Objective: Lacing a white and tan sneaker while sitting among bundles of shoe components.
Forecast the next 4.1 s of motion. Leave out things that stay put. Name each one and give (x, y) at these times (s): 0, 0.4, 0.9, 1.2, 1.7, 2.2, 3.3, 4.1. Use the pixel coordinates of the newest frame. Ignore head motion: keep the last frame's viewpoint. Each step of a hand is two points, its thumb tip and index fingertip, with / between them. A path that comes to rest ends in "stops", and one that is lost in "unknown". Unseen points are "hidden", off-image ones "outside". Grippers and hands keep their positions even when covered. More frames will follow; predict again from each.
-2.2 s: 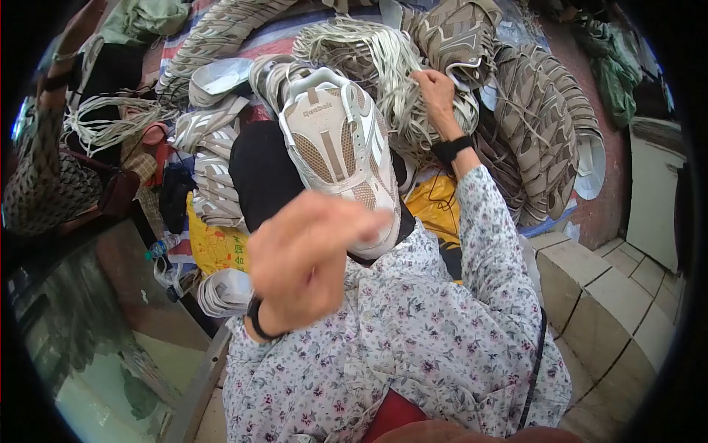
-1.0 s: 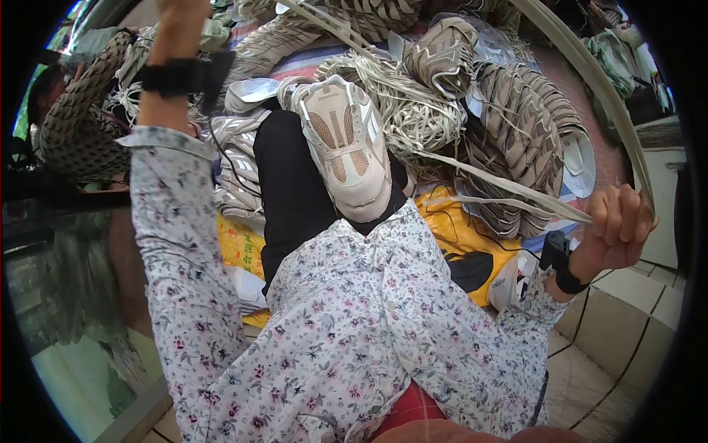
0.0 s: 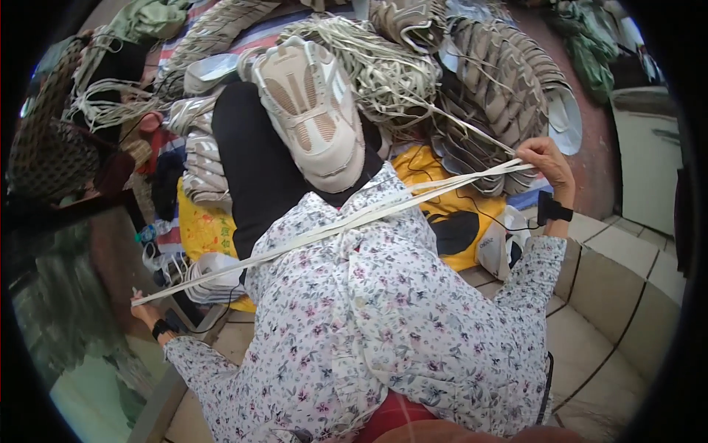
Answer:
flat white shoelace: (337, 226) (361, 223) (392, 214) (433, 115) (441, 117) (345, 84) (265, 165) (243, 207)
flat white shoelace: (337, 230) (359, 229) (340, 233) (319, 213) stops
left hand: (134, 292)/(136, 289) (184, 267)/(180, 260) (192, 160)/(193, 138) (402, 120)/(414, 101) (413, 130)/(413, 141) (196, 107)/(222, 137) (248, 130)/(262, 156) (88, 285)/(95, 294)
right hand: (519, 148)/(519, 155) (545, 169)/(544, 176) (489, 118)/(482, 116) (470, 105)/(453, 104) (512, 103)/(495, 92) (582, 98)/(576, 83) (266, 100)/(267, 110) (493, 131)/(495, 131)

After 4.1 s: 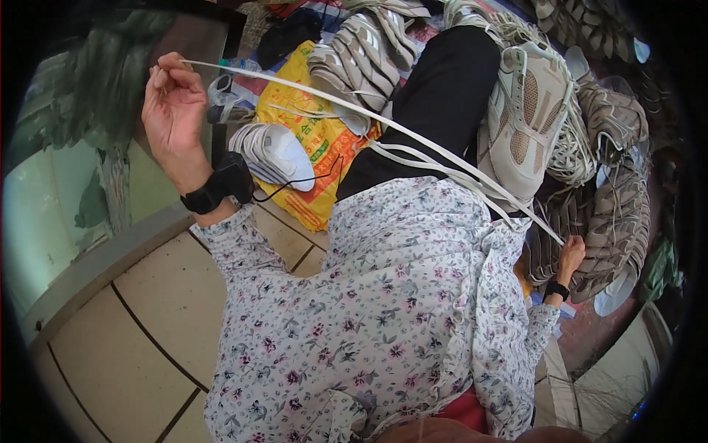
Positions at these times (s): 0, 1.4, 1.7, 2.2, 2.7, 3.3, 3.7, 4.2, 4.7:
white and tan sneaker upper: (525, 122) (543, 125) (540, 125) (539, 125) (533, 123) (533, 123) (536, 123) (538, 122) (542, 114)
flat white shoelace: (389, 123) (453, 166) (451, 167) (455, 168) (454, 168) (455, 168) (457, 168) (457, 163) (456, 160)
left hand: (151, 69)/(152, 85) (495, 116)/(494, 129) (495, 115)/(494, 129) (499, 117)/(498, 129) (503, 116)/(501, 130) (501, 113)/(501, 126) (501, 111)/(504, 123) (499, 108)/(503, 116) (504, 104)/(506, 111)
right hand: (571, 235)/(572, 236) (544, 150)/(542, 142) (540, 147)/(540, 143) (544, 150)/(550, 150) (538, 140)/(539, 141) (539, 150)/(543, 139) (541, 138)/(546, 125) (540, 141)/(542, 127) (520, 121)/(525, 111)

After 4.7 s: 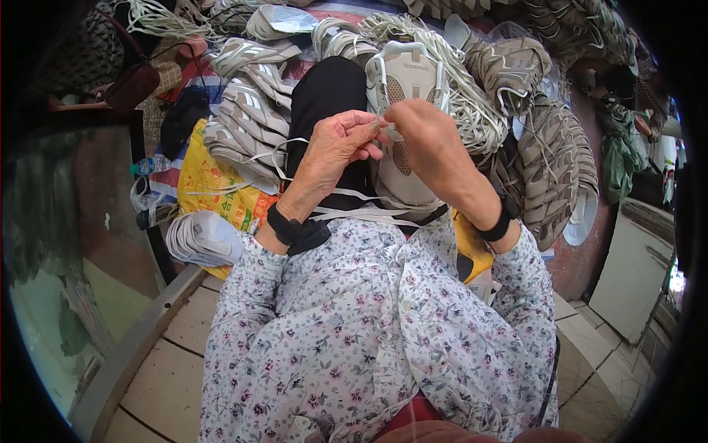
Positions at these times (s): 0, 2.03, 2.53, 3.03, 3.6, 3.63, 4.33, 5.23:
flat white shoelace: (348, 193) (209, 146) (195, 125) (319, 108) (406, 122) (406, 123) (293, 134) (339, 130)
right hand: (393, 130)/(393, 120) (393, 114)/(385, 109) (376, 110)/(371, 104) (489, 83)/(470, 65) (507, 177)/(504, 173) (501, 176)/(498, 173) (254, 132)/(239, 146) (496, 94)/(497, 97)

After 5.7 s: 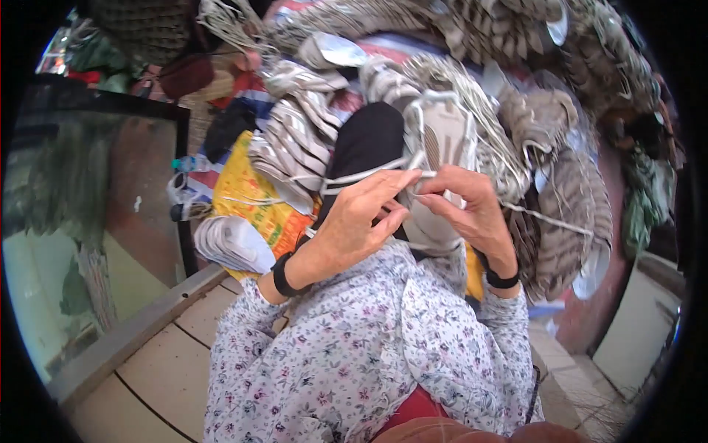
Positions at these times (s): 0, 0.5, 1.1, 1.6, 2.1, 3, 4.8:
flat white shoelace: (415, 174) (424, 177) (423, 183) (433, 185) (428, 161) (422, 177) (463, 163)
left hand: (397, 212)/(411, 179) (413, 179)/(412, 181) (415, 175)/(406, 182) (411, 176)/(400, 179) (406, 164)/(417, 157) (413, 193)/(408, 174) (424, 179)/(422, 173)
right hand: (428, 201)/(428, 194) (438, 179)/(440, 170) (435, 181)/(439, 178) (424, 184)/(430, 180) (423, 169)/(425, 160) (417, 183)/(414, 177) (596, 103)/(598, 104)

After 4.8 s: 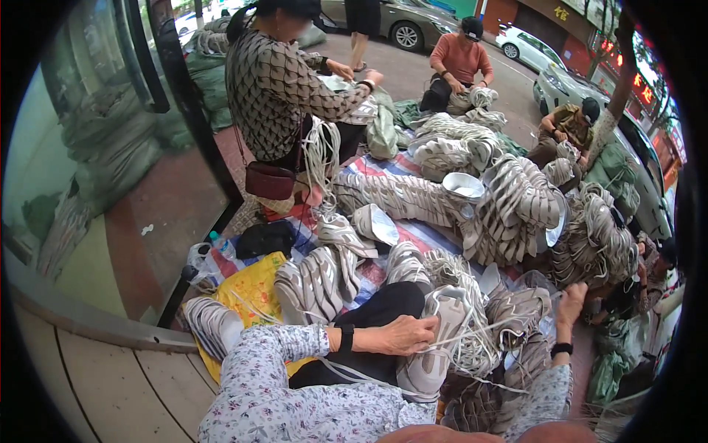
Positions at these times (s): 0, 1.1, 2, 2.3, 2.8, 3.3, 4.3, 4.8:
flat white shoelace: (454, 339) (434, 346) (428, 346) (425, 347) (422, 348) (430, 346) (448, 364) (461, 367)
left hand: (424, 344)/(424, 340) (417, 349)/(419, 347) (405, 353)/(411, 348) (407, 347)/(413, 345) (400, 362)/(400, 360) (425, 344)/(430, 343) (445, 356)/(449, 353) (443, 352)/(449, 343)
right hand: (565, 292)/(567, 292) (494, 306)/(496, 303) (522, 304)/(523, 312) (521, 306)/(523, 312) (528, 308)/(529, 317) (566, 312)/(565, 307) (457, 393)/(454, 393) (519, 430)/(521, 425)

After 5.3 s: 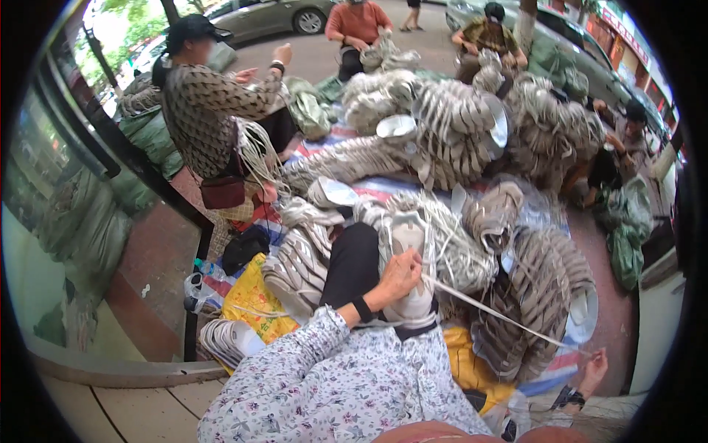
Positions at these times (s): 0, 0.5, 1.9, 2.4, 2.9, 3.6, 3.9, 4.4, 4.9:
flat white shoelace: (459, 295) (426, 282) stops
right hand: (604, 353)/(604, 346) (570, 301)/(568, 295) (424, 280)/(429, 274) (427, 282)/(430, 277) (426, 280)/(432, 277) (432, 282)/(436, 282) (430, 281)/(436, 280) (433, 286)/(432, 286) (426, 284)/(429, 286)

